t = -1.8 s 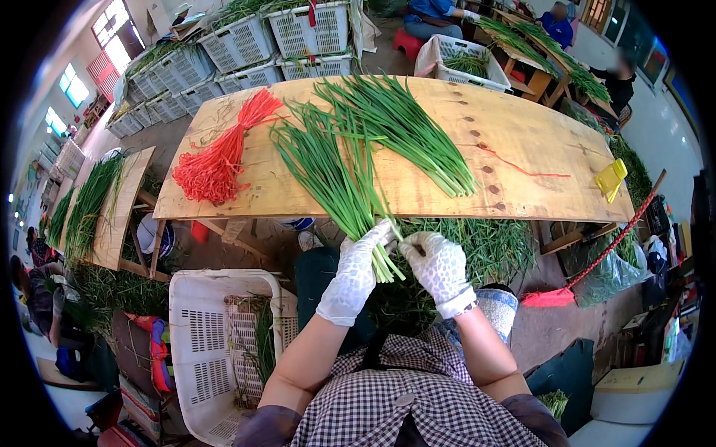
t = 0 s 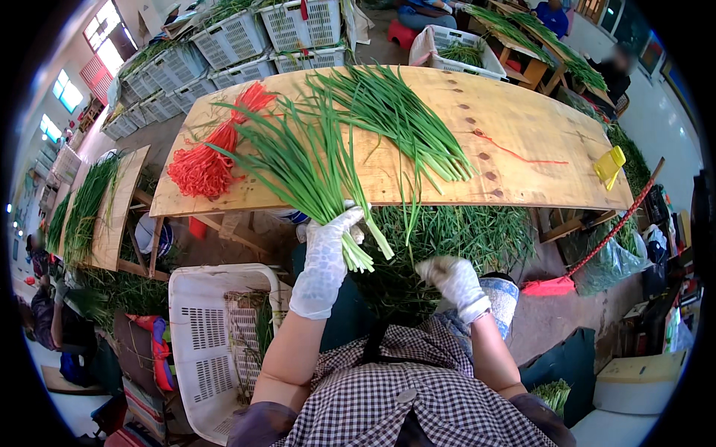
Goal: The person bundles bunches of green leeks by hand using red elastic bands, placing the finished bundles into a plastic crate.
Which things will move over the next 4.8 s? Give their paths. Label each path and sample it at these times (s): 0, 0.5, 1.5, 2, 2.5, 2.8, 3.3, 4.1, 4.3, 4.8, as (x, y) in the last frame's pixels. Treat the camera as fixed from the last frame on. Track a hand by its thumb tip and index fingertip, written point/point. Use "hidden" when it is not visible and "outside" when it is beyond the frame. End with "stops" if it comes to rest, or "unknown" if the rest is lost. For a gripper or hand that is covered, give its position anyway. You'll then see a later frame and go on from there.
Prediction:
bunch of green leeks: (313, 184) (304, 181) (297, 189) (320, 169) (339, 186) (319, 184) (343, 180) (319, 175) (322, 175) (336, 186)
left hand: (356, 210)/(354, 202) (351, 218)/(343, 212) (335, 224)/(332, 211) (366, 201)/(362, 185) (384, 225)/(373, 216) (373, 213)/(362, 206) (392, 230)/(384, 218) (364, 201)/(366, 202) (365, 205)/(365, 204) (380, 221)/(374, 213)
right hand: (423, 271)/(423, 271) (418, 307)/(419, 304) (406, 257)/(404, 254) (427, 192)/(439, 191) (392, 236)/(390, 234) (425, 282)/(427, 282) (397, 247)/(398, 241) (438, 179)/(448, 174) (439, 159)/(448, 164) (403, 235)/(396, 240)

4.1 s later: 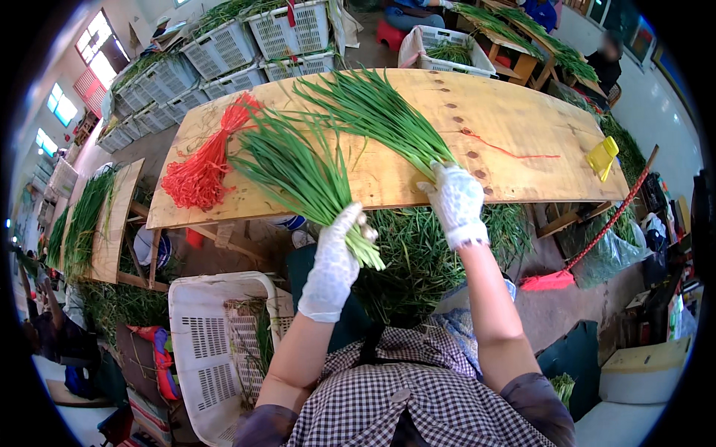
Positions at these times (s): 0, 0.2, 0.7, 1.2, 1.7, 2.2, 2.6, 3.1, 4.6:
bunch of green leeks: (309, 181) (312, 182) (327, 191) (331, 193) (332, 196) (321, 195) (331, 196) (330, 183) (297, 187)
single green leek: hidden hidden (371, 208) (374, 213) (377, 221) (364, 220) (374, 212) hidden hidden
left hand: (353, 205)/(356, 206) (355, 209)/(355, 208) (372, 224)/(366, 217) (374, 234)/(370, 223) (380, 239)/(374, 229) (367, 232)/(360, 221) (380, 238)/(375, 222) (372, 228)/(371, 217) (349, 214)/(351, 214)
right hand: (428, 180)/(438, 175) (430, 160)/(438, 165) (395, 237)/(389, 243) (390, 258)/(393, 252) (393, 250)/(391, 246) (401, 261)/(398, 264) (400, 260)/(398, 253) (455, 159)/(461, 158) (418, 203)/(409, 215)

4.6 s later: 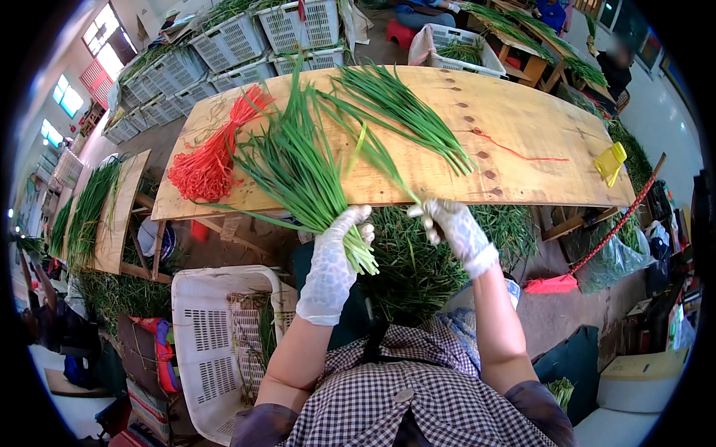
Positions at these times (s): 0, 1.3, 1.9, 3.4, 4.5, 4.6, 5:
bunch of green leeks: (307, 181) (323, 201) (335, 157) (343, 187) (310, 178) (315, 167) (334, 175)
left hand: (359, 210)/(360, 210) (371, 244)/(367, 235) (385, 216)/(380, 197) (390, 232)/(382, 221) (359, 211)/(357, 197) (363, 210)/(366, 193) (380, 215)/(382, 205)
right hand: (429, 201)/(418, 212) (487, 80)/(462, 77) (471, 154)/(476, 155) (406, 243)/(408, 242) (434, 264)/(440, 261) (460, 207)/(466, 205) (442, 203)/(430, 207)

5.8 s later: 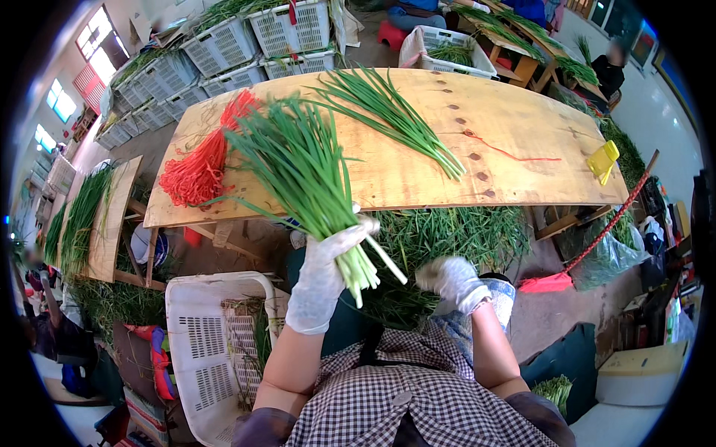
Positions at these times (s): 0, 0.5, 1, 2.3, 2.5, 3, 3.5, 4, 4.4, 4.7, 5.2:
bunch of green leeks: (311, 184) (317, 183) (318, 182) (312, 184) (315, 184) (318, 187) (305, 174) (314, 176) (317, 185) (325, 183) (328, 174)
single green leek: hidden hidden hidden hidden hidden hidden hidden (402, 133) (370, 174) (369, 187) hidden
left hand: (357, 227)/(357, 206) (360, 218)/(365, 212) (364, 220)/(357, 210) (357, 216)/(352, 210) (367, 223)/(359, 213) (373, 227)/(366, 217) (356, 207)/(353, 200) (369, 229)/(359, 207) (372, 216)/(365, 208) (379, 228)/(370, 214) (382, 222)/(373, 212)
right hand: (420, 271)/(427, 263) (437, 170)/(437, 179) (394, 253)/(395, 249) (411, 287)/(410, 284) (404, 245)/(395, 242) (404, 225)/(398, 218) (428, 274)/(434, 270) (438, 177)/(449, 172) (416, 223)/(405, 230) (393, 240)/(392, 235) (403, 246)/(402, 237)

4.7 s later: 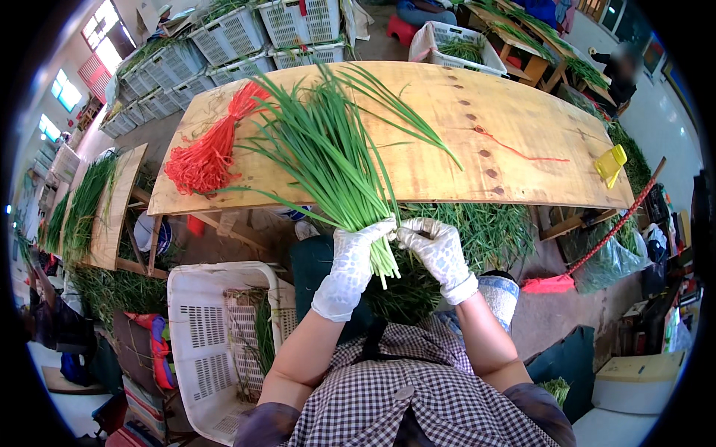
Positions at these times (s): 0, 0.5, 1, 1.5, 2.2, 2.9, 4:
bunch of green leeks: (336, 173) (339, 165) (344, 134) (339, 176) (348, 187) (412, 74) (470, 106)
single green leek: (407, 118) (407, 118) (407, 118) (388, 178) hidden hidden hidden
left hand: (389, 221)/(380, 207) (393, 215)/(383, 204) (383, 205)/(381, 193) (387, 223)/(386, 215) (391, 243)/(382, 225) (406, 147)/(409, 143) (434, 274)/(415, 219)
right hand: (402, 234)/(401, 229) (412, 240)/(412, 231) (432, 218)/(433, 219) (415, 233)/(406, 239) (407, 250)/(414, 218) (382, 124)/(390, 102) (466, 197)/(436, 165)

